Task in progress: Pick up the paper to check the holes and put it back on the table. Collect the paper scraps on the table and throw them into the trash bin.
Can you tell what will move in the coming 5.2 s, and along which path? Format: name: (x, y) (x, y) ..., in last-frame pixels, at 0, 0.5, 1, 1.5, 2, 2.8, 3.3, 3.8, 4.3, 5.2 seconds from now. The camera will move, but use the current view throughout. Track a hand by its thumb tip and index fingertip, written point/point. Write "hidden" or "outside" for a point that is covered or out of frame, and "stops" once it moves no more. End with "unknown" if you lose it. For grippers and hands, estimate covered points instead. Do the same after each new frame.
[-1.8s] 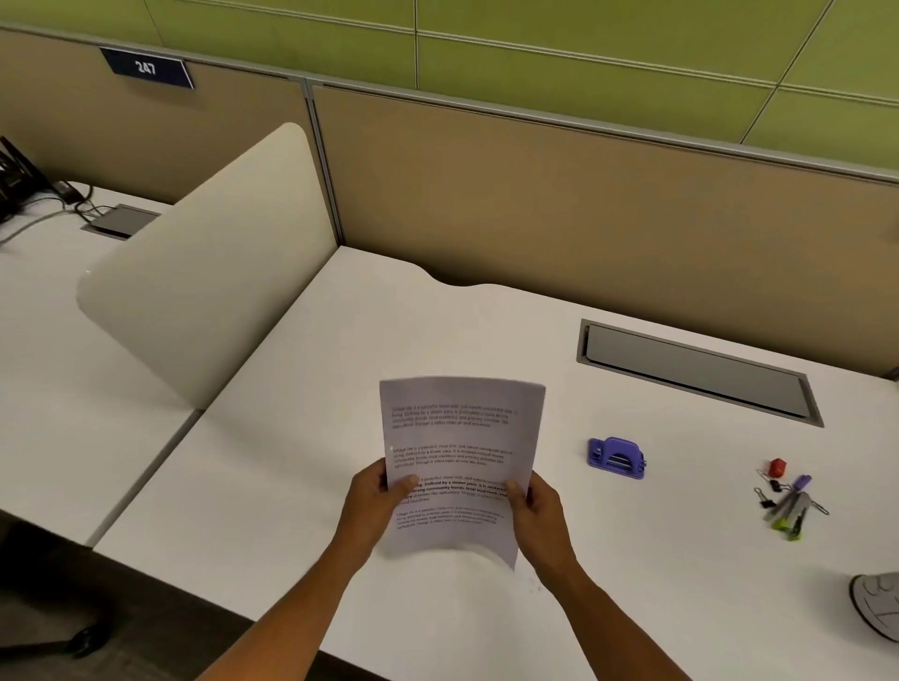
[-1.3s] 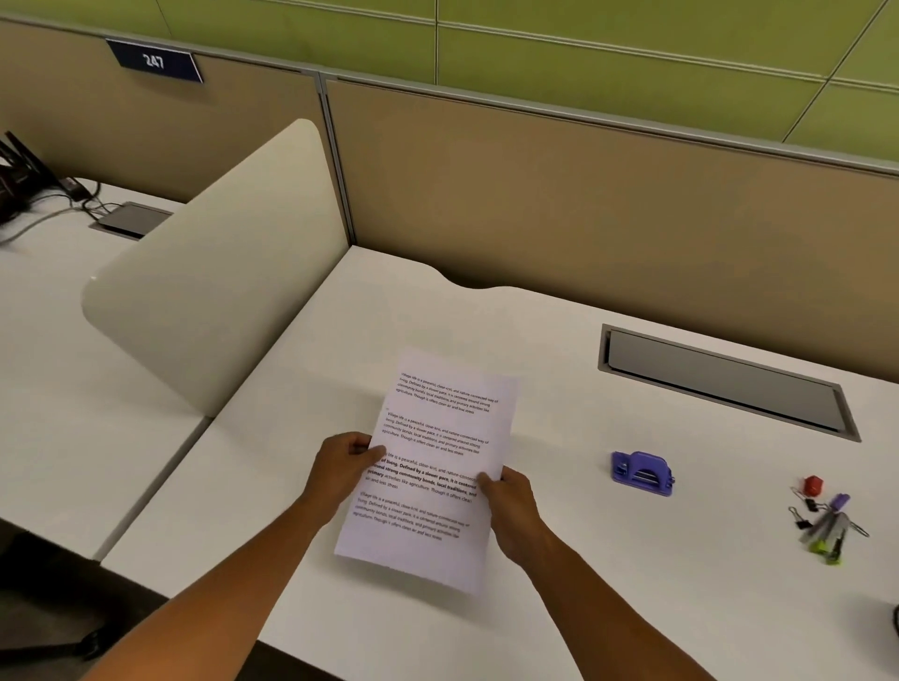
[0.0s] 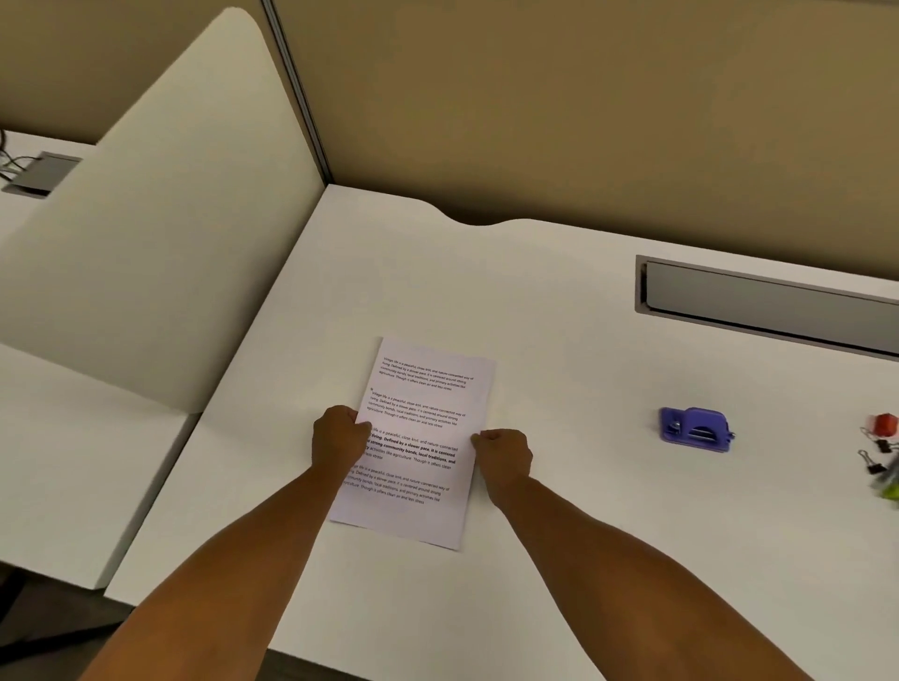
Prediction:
tiny paper scraps: hidden hidden hidden hidden (615, 563) (628, 550) (628, 540) (621, 546) (631, 546) (647, 555)
left hand: (367, 425)/(365, 432) (375, 441)/(358, 424) (380, 449)/(357, 429) (486, 512)/(468, 476) (569, 590)/(533, 520) (566, 586)/(534, 517) (569, 558)/(513, 498) (593, 605)/(587, 540) (555, 565)/(540, 510) (553, 566)/(541, 511)
right hand: (478, 440)/(475, 447) (527, 445)/(524, 431) (582, 456)/(578, 440) (663, 546)/(662, 518) (650, 620)/(698, 568) (588, 637)/(603, 564) (596, 608)/(629, 552) (603, 604)/(633, 554) (579, 646)/(587, 575) (633, 658)/(629, 576)

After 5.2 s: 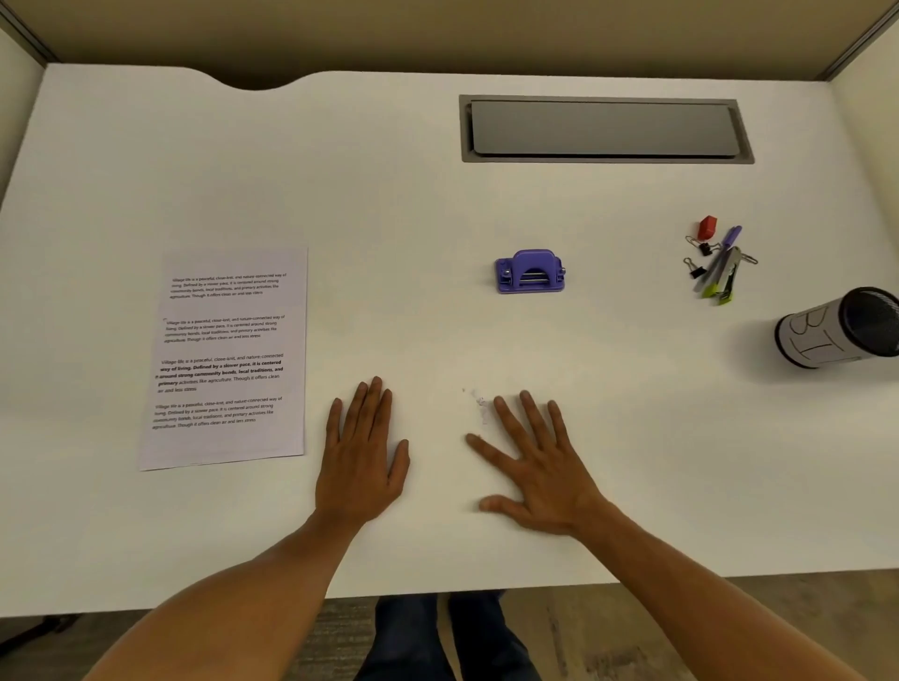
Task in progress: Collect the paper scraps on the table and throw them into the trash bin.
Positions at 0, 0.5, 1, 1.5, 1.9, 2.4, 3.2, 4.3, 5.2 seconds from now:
tiny paper scraps: (480, 406) (472, 395) (472, 395) (466, 393) (475, 395) (467, 401) (458, 409) (613, 351) outside
left hand: (400, 442)/(382, 394) (400, 441)/(384, 394) (401, 442)/(383, 393) (402, 442)/(384, 393) (401, 442)/(383, 394) (401, 442)/(383, 393) (401, 442)/(383, 393) (433, 436)/(404, 391) (465, 437)/(409, 408)
right hand: (482, 501)/(475, 431) (486, 462)/(541, 416) (478, 425)/(489, 378) (467, 404)/(462, 382) (486, 403)/(486, 379) (464, 446)/(475, 390) (467, 415)/(460, 406) (614, 360)/(612, 357) outside

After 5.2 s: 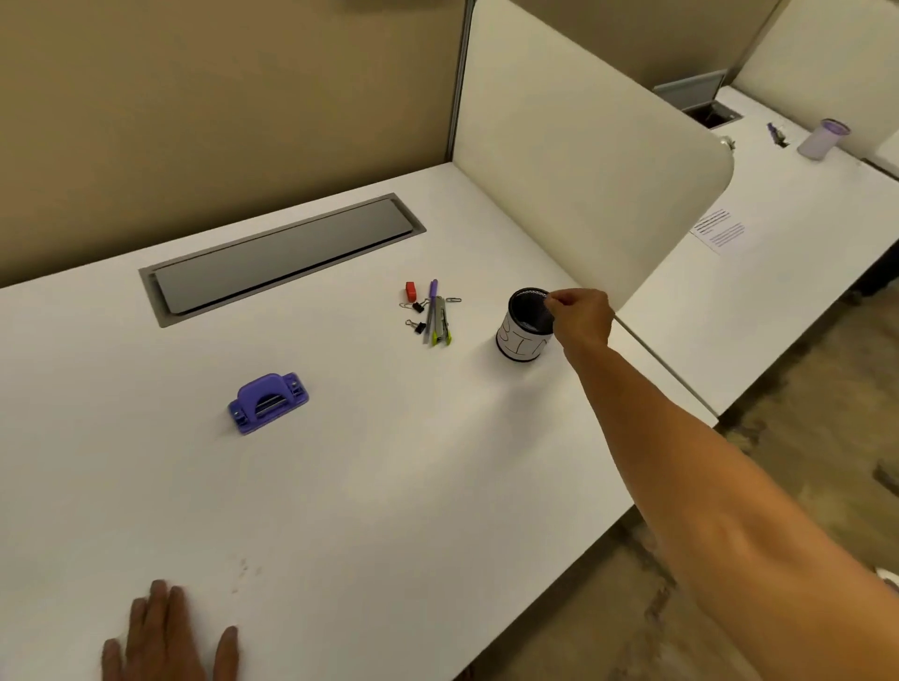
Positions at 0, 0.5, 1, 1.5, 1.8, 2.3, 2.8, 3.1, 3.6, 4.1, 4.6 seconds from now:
tiny paper scraps: (546, 302) (238, 577) (238, 577) (238, 577) (238, 577) (238, 577) (238, 577) (238, 577) (238, 577) (238, 577) (374, 481)
left hand: (247, 614)/(188, 616) (230, 626)/(177, 600) (257, 572)/(212, 519) (270, 603)/(212, 509) (268, 599)/(215, 509) (264, 598)/(214, 509) (269, 595)/(209, 509) (267, 604)/(211, 512) (270, 589)/(216, 509) (356, 509)/(298, 452) (359, 511)/(298, 450)
right hand: (550, 302)/(546, 298) (530, 298)/(530, 280) (394, 412)/(389, 398) (250, 587)/(248, 541) (209, 580)/(250, 486) (241, 614)/(224, 569) (294, 555)/(328, 487) (216, 639)/(217, 554) (328, 532)/(362, 470) (375, 494)/(389, 446) (375, 479)/(378, 476)

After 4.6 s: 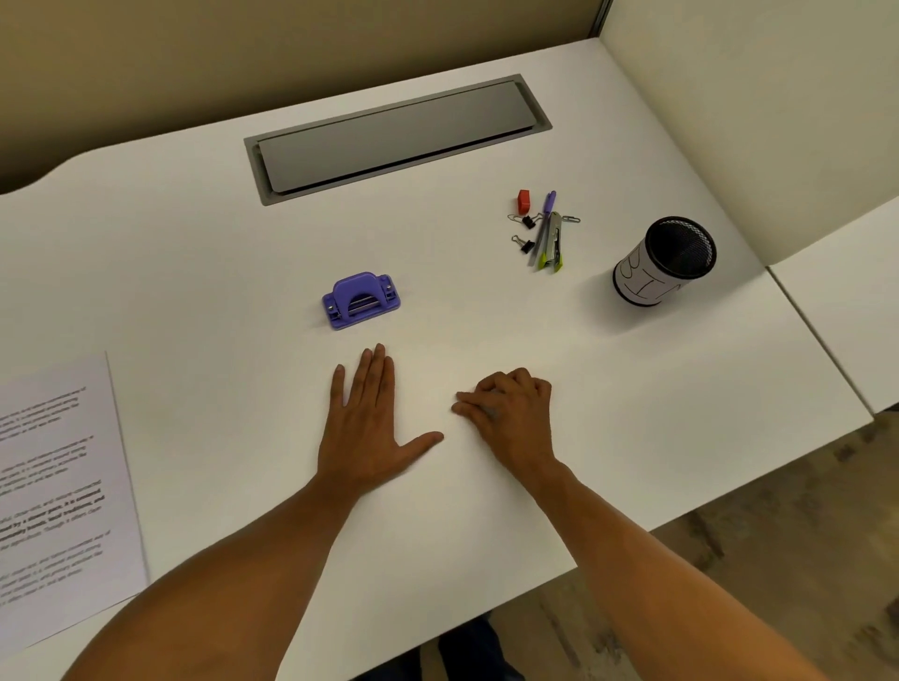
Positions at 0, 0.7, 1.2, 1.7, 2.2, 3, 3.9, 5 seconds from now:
tiny paper scraps: (457, 403) (498, 395) (465, 411) (458, 409) (636, 259) (675, 226) (457, 406) (579, 301)
right hand: (458, 401)/(460, 398) (515, 392)/(507, 395) (467, 409)/(470, 412) (468, 411)/(471, 417) (637, 263)/(628, 270) (672, 236)/(675, 228) (463, 402)/(463, 394) (572, 312)/(570, 301)

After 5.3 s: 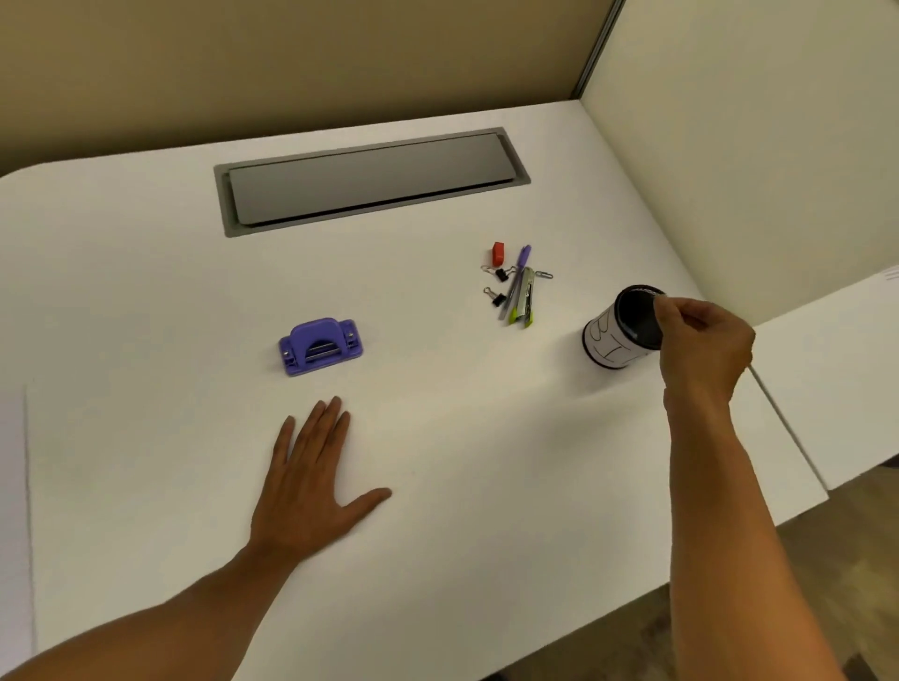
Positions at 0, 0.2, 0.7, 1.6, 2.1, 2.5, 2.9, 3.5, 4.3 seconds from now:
tiny paper scraps: (657, 299) (647, 318) (409, 472) (408, 470) (405, 476) (413, 458) (579, 332) (657, 314) (403, 478)
right hand: (663, 295)/(665, 300) (651, 318)/(654, 308) (501, 368)/(501, 364) (408, 471)/(405, 457) (401, 474)/(402, 471) (425, 444)/(418, 452) (591, 343)/(580, 338) (668, 319)/(667, 307) (401, 476)/(406, 466)

